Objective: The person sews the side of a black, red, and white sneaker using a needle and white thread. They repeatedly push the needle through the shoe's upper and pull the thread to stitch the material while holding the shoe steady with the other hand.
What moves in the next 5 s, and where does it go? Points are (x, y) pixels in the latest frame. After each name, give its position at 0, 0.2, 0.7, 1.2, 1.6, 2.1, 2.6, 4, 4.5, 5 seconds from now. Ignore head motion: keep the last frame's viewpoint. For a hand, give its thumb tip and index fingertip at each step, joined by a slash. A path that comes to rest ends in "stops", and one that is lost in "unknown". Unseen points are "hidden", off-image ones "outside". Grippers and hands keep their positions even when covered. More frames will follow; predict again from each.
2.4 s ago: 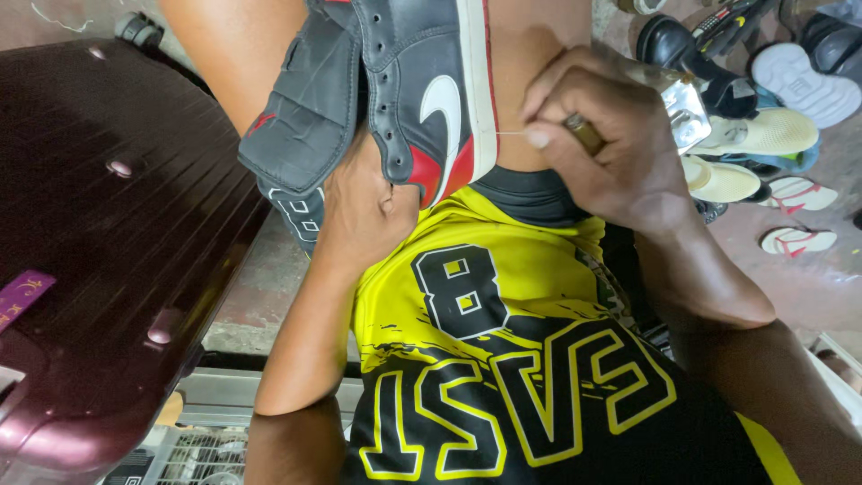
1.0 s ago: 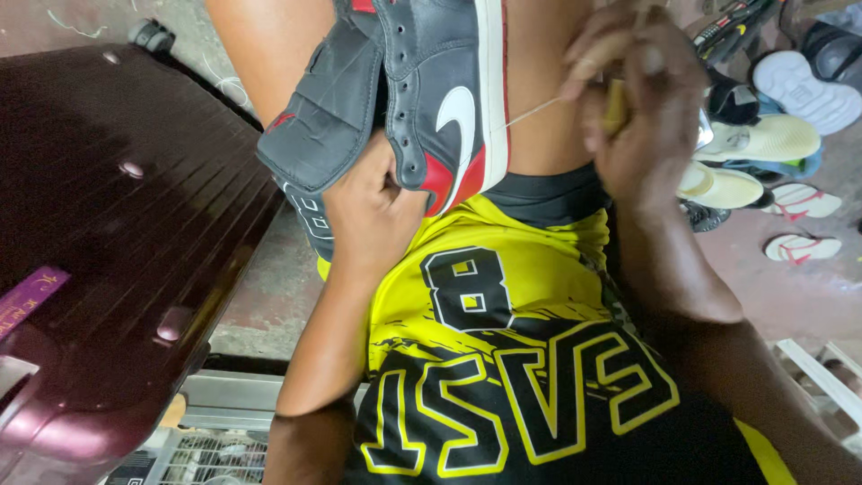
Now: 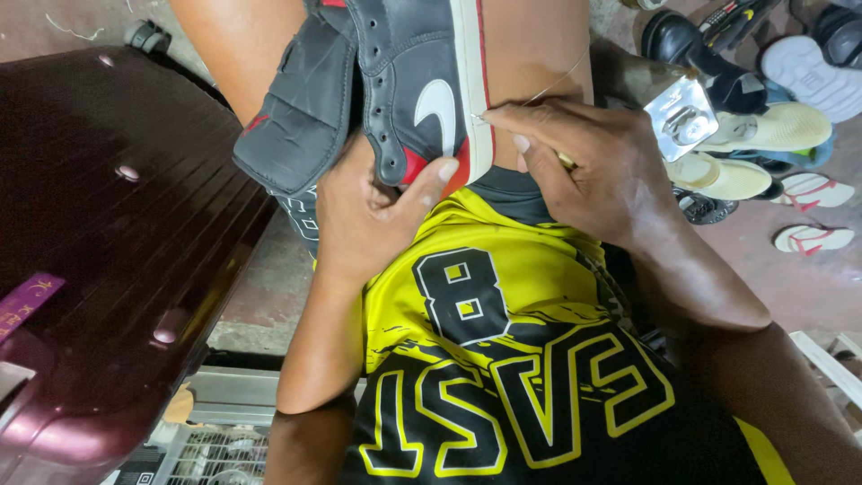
black, red and white sneaker: (393, 97) (394, 88) (378, 83) (384, 93) (421, 111) (390, 96) (394, 91) (377, 84) (380, 78) (372, 75)
sewing awl needle with brass-colored handle: (560, 156) (487, 115) (510, 117) (532, 119) (573, 109) (478, 116) (475, 115) hidden (600, 133) hidden
white thread: (550, 86) (550, 86) (452, 118) (359, 148) (369, 212) hidden hidden (533, 115) (527, 145) (525, 108)
left hand: (449, 161)/(428, 134) (453, 154)/(436, 131) (434, 146)/(404, 116) (328, 180)/(328, 168) (377, 209)/(352, 214) (376, 162)/(389, 158) (407, 184)/(405, 153) (505, 163)/(510, 125) (476, 180)/(482, 92) (533, 205)/(465, 70)
right hand: (527, 134)/(499, 109) (529, 136)/(495, 105) (467, 110)/(476, 102) (481, 112)/(497, 111) (508, 107)/(522, 107) (486, 119)/(499, 115) (487, 127)/(500, 117) (549, 147)/(623, 136) (544, 154)/(559, 143) (617, 73)/(616, 59)

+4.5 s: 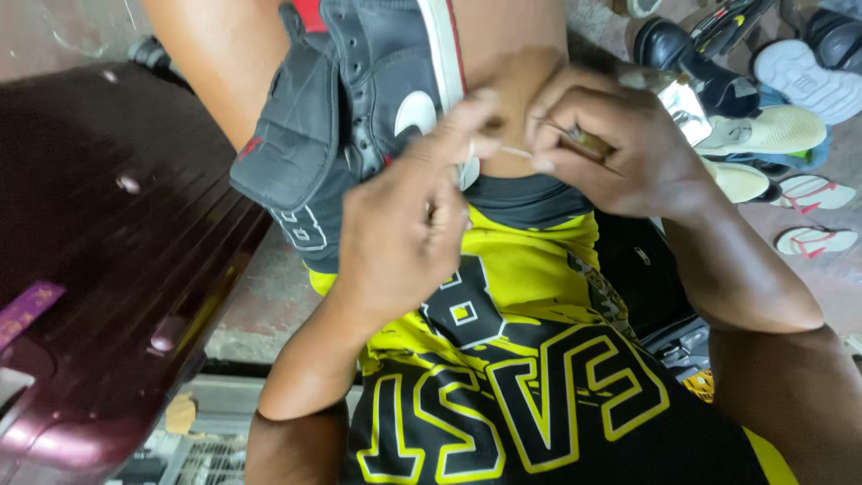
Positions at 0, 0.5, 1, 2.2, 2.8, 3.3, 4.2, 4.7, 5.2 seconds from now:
black, red and white sneaker: (366, 88) (360, 85) (359, 80) (375, 98) (374, 100) (378, 107) (381, 118) stops
sewing awl needle with brass-colored handle: (582, 139) hidden hidden (507, 149) (499, 145) (497, 136) (493, 119) (492, 119) (502, 125)
white thread: (512, 151) (511, 115) (491, 170) (482, 130) (469, 128) (479, 135) (471, 143) (466, 143) (480, 137)
left hand: (461, 184)/(464, 100) (518, 208)/(446, 80) (527, 202)/(450, 60) (359, 186)/(350, 207) (333, 207)/(330, 189) (389, 174)/(387, 168) (268, 192)/(258, 204) (282, 227)/(280, 209) (392, 188)/(376, 181)
right hand: (530, 159)/(543, 148) (602, 81)/(600, 67) unknown

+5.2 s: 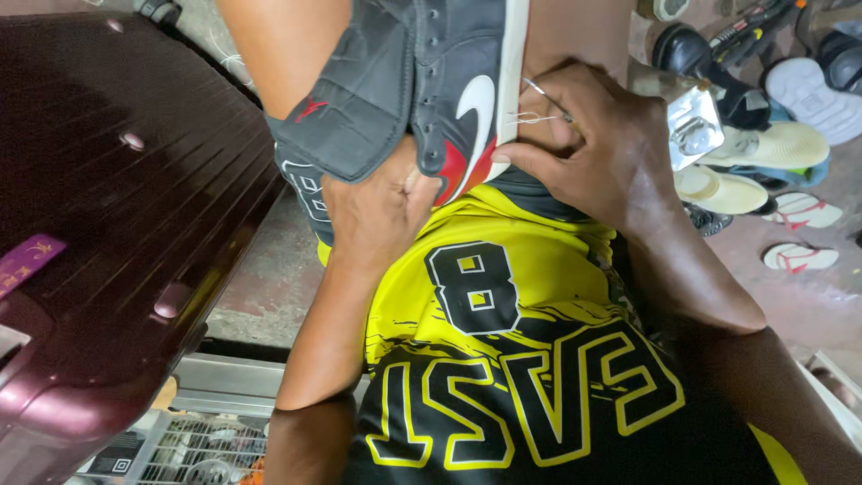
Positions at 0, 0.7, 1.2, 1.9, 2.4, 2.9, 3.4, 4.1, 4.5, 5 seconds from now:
black, red and white sneaker: (428, 88) (429, 87) (429, 73) (407, 36) (416, 77) (424, 86) (427, 82) (430, 80) (433, 87) (419, 83)
sewing awl needle with brass-colored handle: (555, 106) (628, 122) (537, 125) (500, 62) (591, 24) (629, 152) (592, 158) (548, 130) (576, 116) (514, 118)
white thread: (531, 117) (542, 123) (600, 52) outside (521, 100) (538, 114) hidden hidden (398, 187) (454, 153)
left hand: (433, 164)/(419, 155) (425, 162)/(419, 146) (440, 159)/(415, 186) (426, 160)/(391, 183) (407, 166)/(388, 194) (377, 198)/(357, 173) (480, 149)/(467, 127) (483, 186)/(444, 131) (353, 197)/(367, 203) (428, 171)/(440, 136)
right hand: (501, 151)/(540, 100) (577, 118)/(595, 129) (490, 104)/(520, 127) (435, 3)/(484, 42) (563, 23)/(560, 63) (599, 119)/(579, 96) (552, 133)/(531, 109) (522, 115)/(527, 107) (527, 106)/(543, 106) (513, 129)/(533, 119)

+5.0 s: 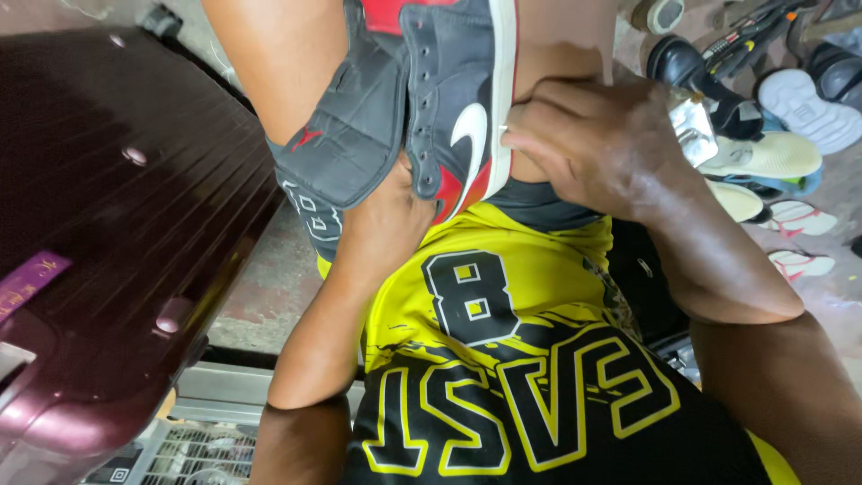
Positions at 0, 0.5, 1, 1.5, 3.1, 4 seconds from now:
sewing awl needle with brass-colored handle: (509, 129) hidden hidden hidden hidden (563, 176)
white thread: (454, 162) (500, 133) (543, 106) (560, 132) (548, 132) (528, 158)
left hand: (429, 179)/(440, 146) (437, 173)/(440, 152) (422, 167)/(421, 164) (537, 173)/(539, 147) (569, 201)/(524, 50) (424, 192)/(414, 176)
right hand: (508, 140)/(527, 131) (514, 152)/(520, 131) (584, 107)/(659, 116) (575, 159)/(628, 153) (743, 110)/(761, 81) (488, 206)/(521, 118)

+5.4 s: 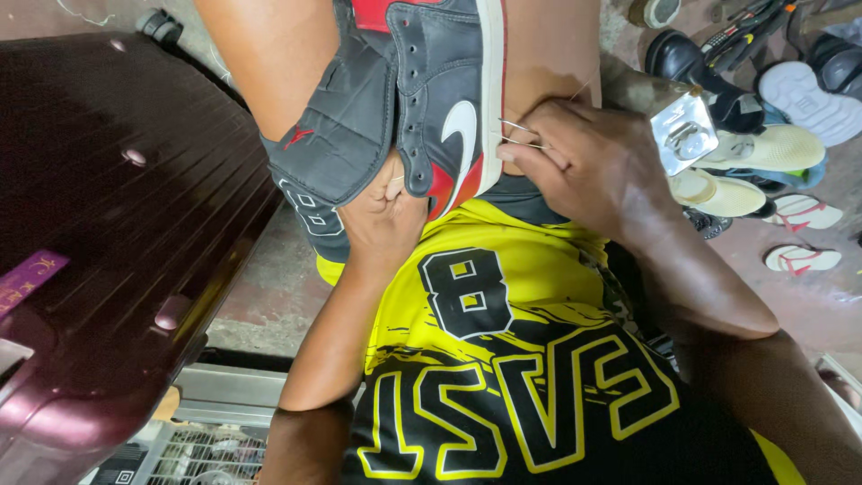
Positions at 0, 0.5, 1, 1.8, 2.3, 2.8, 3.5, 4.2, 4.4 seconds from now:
black, red and white sneaker: (409, 97) (412, 98) (385, 36) (414, 97) (414, 101) (414, 102) (432, 124) (433, 124) (428, 115)
sewing awl needle with brass-colored handle: (528, 132) (495, 97) (448, 47) (586, 161) (504, 123) (542, 116) (595, 106) (560, 120) (496, 129)
white thread: (517, 140) (573, 54) outside (568, 78) (568, 78) (568, 78) hidden hidden hidden
left hand: (417, 160)/(414, 174) (453, 164)/(438, 117) (441, 118)/(437, 105) (464, 162)/(452, 128) (464, 160)/(452, 128) (462, 175)/(452, 144) (426, 212)/(419, 195) (409, 178)/(418, 172) (421, 172)/(423, 164)
right hand: (505, 157)/(528, 131) (496, 117)/(512, 135) (401, 10)/(446, 44) (554, 136)/(540, 111) (541, 140)/(510, 114) (506, 122)/(507, 112) (548, 103)/(558, 108) (518, 115)/(522, 117) (498, 136)/(512, 127)

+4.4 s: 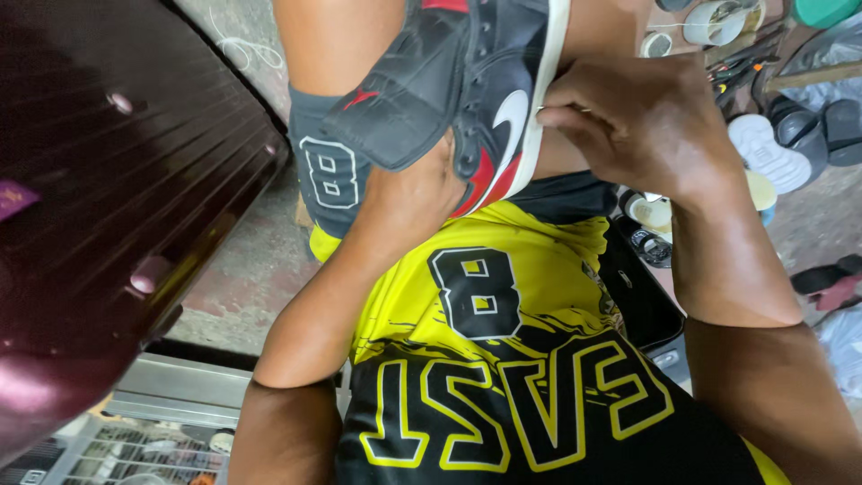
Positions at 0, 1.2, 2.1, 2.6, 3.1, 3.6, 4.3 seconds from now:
black, red and white sneaker: (465, 92) (460, 88) (500, 58) (499, 62) (489, 54) (476, 74) (462, 91)
sewing awl needle with brass-colored handle: (545, 109) hidden (648, 155) (656, 142) (664, 127) (673, 112) (582, 124)
white thread: hidden (586, 93) (648, 131) (634, 93) (586, 146) (663, 84) (574, 110)
left hand: (449, 151)/(451, 143) (442, 150)/(441, 152) (551, 135)/(600, 56) (588, 177)/(608, 19) (587, 168)/outside (411, 202)/(430, 181) (309, 144)/(308, 186)
right hand: (545, 116)/(563, 108) (638, 109)/(688, 112) (592, 162)/(604, 155) (696, 59)/(701, 47) (782, 83)/(795, 45) (683, 104)/(658, 55) (500, 153)/(556, 75)

